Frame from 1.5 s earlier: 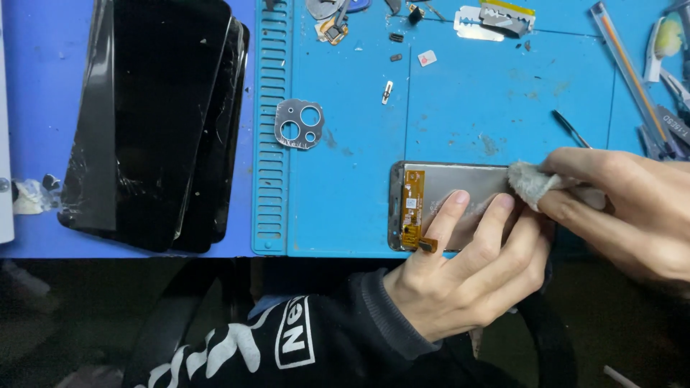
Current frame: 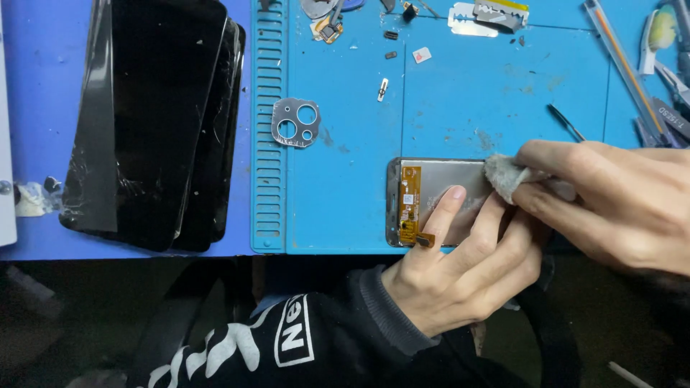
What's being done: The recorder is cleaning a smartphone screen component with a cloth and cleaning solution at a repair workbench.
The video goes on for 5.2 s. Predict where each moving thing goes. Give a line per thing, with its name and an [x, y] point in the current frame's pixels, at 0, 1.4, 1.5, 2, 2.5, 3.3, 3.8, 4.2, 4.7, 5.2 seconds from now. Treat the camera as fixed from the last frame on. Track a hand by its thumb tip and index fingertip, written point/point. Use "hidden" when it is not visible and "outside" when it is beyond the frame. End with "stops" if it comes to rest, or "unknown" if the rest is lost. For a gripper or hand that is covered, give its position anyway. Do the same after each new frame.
right hand: [554, 206]/[513, 178] [555, 210]/[516, 177] [558, 211]/[523, 182] [555, 213]/[522, 183] [558, 207]/[528, 179] [548, 209]/[520, 177] [559, 204]/[522, 177] [543, 206]/[521, 181] [549, 211]/[520, 180] [558, 204]/[521, 173]

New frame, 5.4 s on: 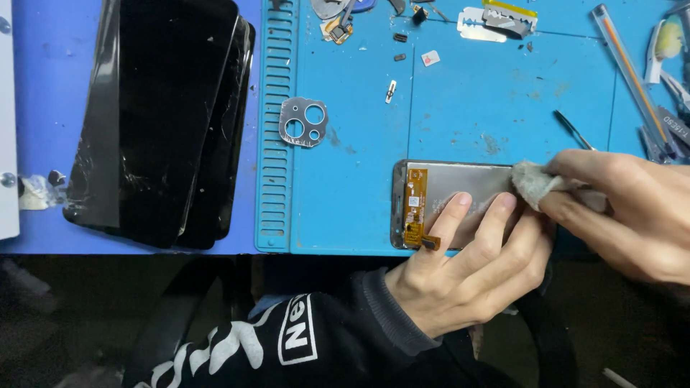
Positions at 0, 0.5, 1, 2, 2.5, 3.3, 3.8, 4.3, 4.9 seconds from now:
small grey-white cleaning cloth: [536, 183] [532, 183] [506, 178] [534, 169] [537, 179] [532, 181] [538, 174] [541, 185] [540, 191]
left hand: [529, 260]/[538, 225] [521, 255]/[533, 227] [523, 260]/[523, 235] [503, 257]/[529, 246] [512, 267]/[539, 251] [504, 282]/[545, 249] [491, 274]/[540, 239] [482, 266]/[509, 242] [483, 260]/[518, 251]
right hand: [568, 208]/[547, 186] [567, 208]/[539, 187] [531, 206]/[518, 184] [547, 211]/[540, 178] [555, 210]/[539, 176] [554, 220]/[539, 188] [558, 218]/[533, 177] [574, 223]/[547, 198] [557, 218]/[545, 199]

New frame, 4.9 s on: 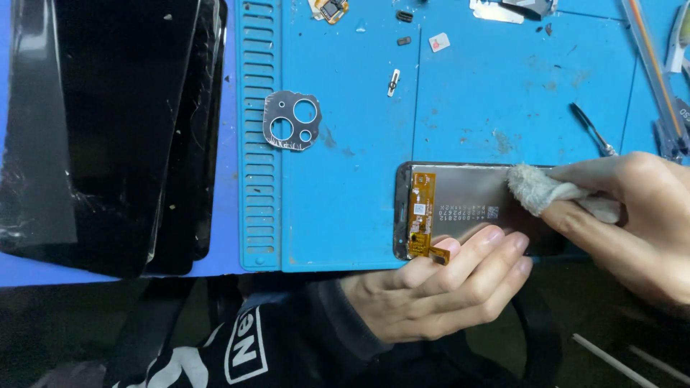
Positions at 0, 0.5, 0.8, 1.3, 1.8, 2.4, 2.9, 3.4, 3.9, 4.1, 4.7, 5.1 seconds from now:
small grey-white cleaning cloth: [537, 189] [534, 182] [535, 182] [525, 175] [519, 177] [528, 177] [518, 176] [515, 178] [522, 180] [529, 186] [523, 185] [521, 184]
left hand: [487, 269]/[526, 262] [478, 274]/[528, 260] [480, 267]/[523, 258] [487, 279]/[529, 259] [483, 275]/[524, 263] [473, 270]/[522, 257] [487, 280]/[522, 257] [487, 278]/[522, 260] [489, 277]/[524, 262] [488, 280]/[521, 259] [490, 277]/[526, 261] [487, 275]/[521, 259]
right hand: [554, 217]/[541, 197] [535, 205]/[535, 190] [552, 214]/[548, 169] [542, 203]/[531, 193] [554, 212]/[532, 197] [550, 215]/[535, 198] [546, 217]/[526, 194] [539, 204]/[534, 192] [542, 205]/[541, 184] [535, 210]/[539, 188] [536, 207]/[544, 188] [540, 213]/[527, 197]

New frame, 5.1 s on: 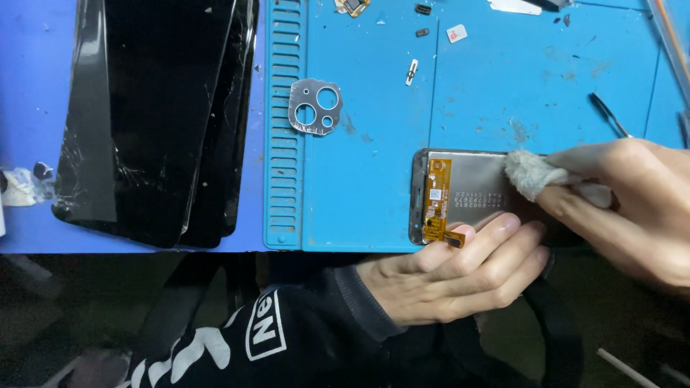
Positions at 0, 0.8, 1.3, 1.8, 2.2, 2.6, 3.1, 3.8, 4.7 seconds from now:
small grey-white cleaning cloth: [534, 175] [525, 174] [531, 171] [532, 169] [548, 172] [527, 171] [551, 182] [511, 169] [521, 174]
left hand: [493, 264]/[530, 248] [489, 268]/[527, 250] [485, 258]/[530, 252] [492, 264]/[530, 250] [497, 269]/[530, 252] [490, 262]/[533, 251] [474, 239]/[532, 251] [486, 268]/[520, 249] [481, 264]/[516, 250]
right hand: [553, 205]/[540, 188] [541, 204]/[538, 189] [545, 199]/[549, 183] [542, 203]/[545, 186] [556, 199]/[550, 181] [544, 196]/[550, 180] [557, 215]/[555, 183] [538, 195]/[528, 182] [538, 204]/[523, 182]

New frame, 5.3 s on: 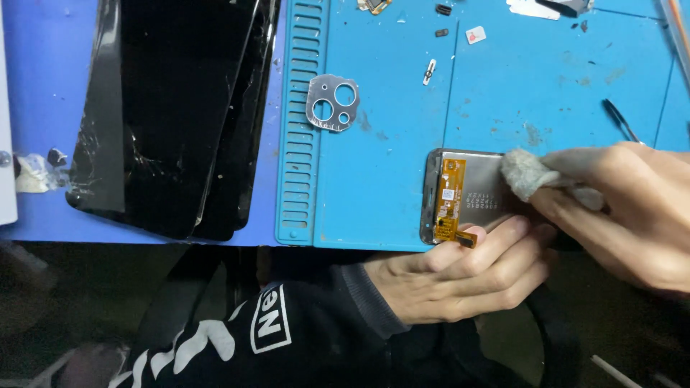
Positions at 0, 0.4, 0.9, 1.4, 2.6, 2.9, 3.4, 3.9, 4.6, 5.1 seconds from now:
small grey-white cleaning cloth: [528, 175] [537, 176] [530, 171] [523, 170] [545, 178] [548, 179] [530, 175] [617, 180] [563, 210] [513, 173]
left hand: [496, 266]/[532, 255] [498, 270]/[534, 250] [497, 269]/[532, 252] [494, 266]/[534, 252] [489, 256]/[536, 255] [494, 259]/[537, 254] [496, 266]/[533, 255] [473, 247]/[542, 258] [527, 306]/[578, 288] [481, 285]/[519, 256]
right hand: [557, 201]/[545, 186] [552, 207]/[539, 189] [554, 204]/[537, 189] [557, 211]/[534, 185] [557, 207]/[553, 192] [560, 202]/[562, 186] [554, 210]/[534, 187] [622, 209]/[620, 197] [600, 247]/[580, 206] [566, 221]/[522, 171]

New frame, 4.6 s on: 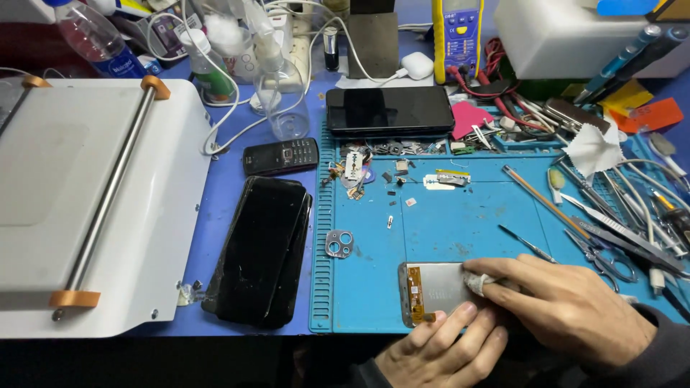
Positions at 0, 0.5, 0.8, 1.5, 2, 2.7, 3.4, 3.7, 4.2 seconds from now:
small grey-white cleaning cloth: [479, 283] [458, 269] [467, 279] [454, 275] [454, 272] [452, 273] [454, 273] [447, 272] [453, 273]
left hand: [478, 352]/[498, 331] [452, 346]/[467, 319] [443, 341]/[462, 325] [437, 325]/[458, 323] [448, 344]/[457, 322] [441, 333]/[456, 322] [443, 337]/[456, 323] [446, 344]/[458, 323] [441, 330]/[459, 323]
right hand: [512, 305]/[482, 278] [498, 296]/[460, 267] [499, 307]/[463, 279] [477, 289]/[460, 276] [476, 287]/[454, 270] [480, 293]/[451, 276] [477, 288]/[451, 271] stops

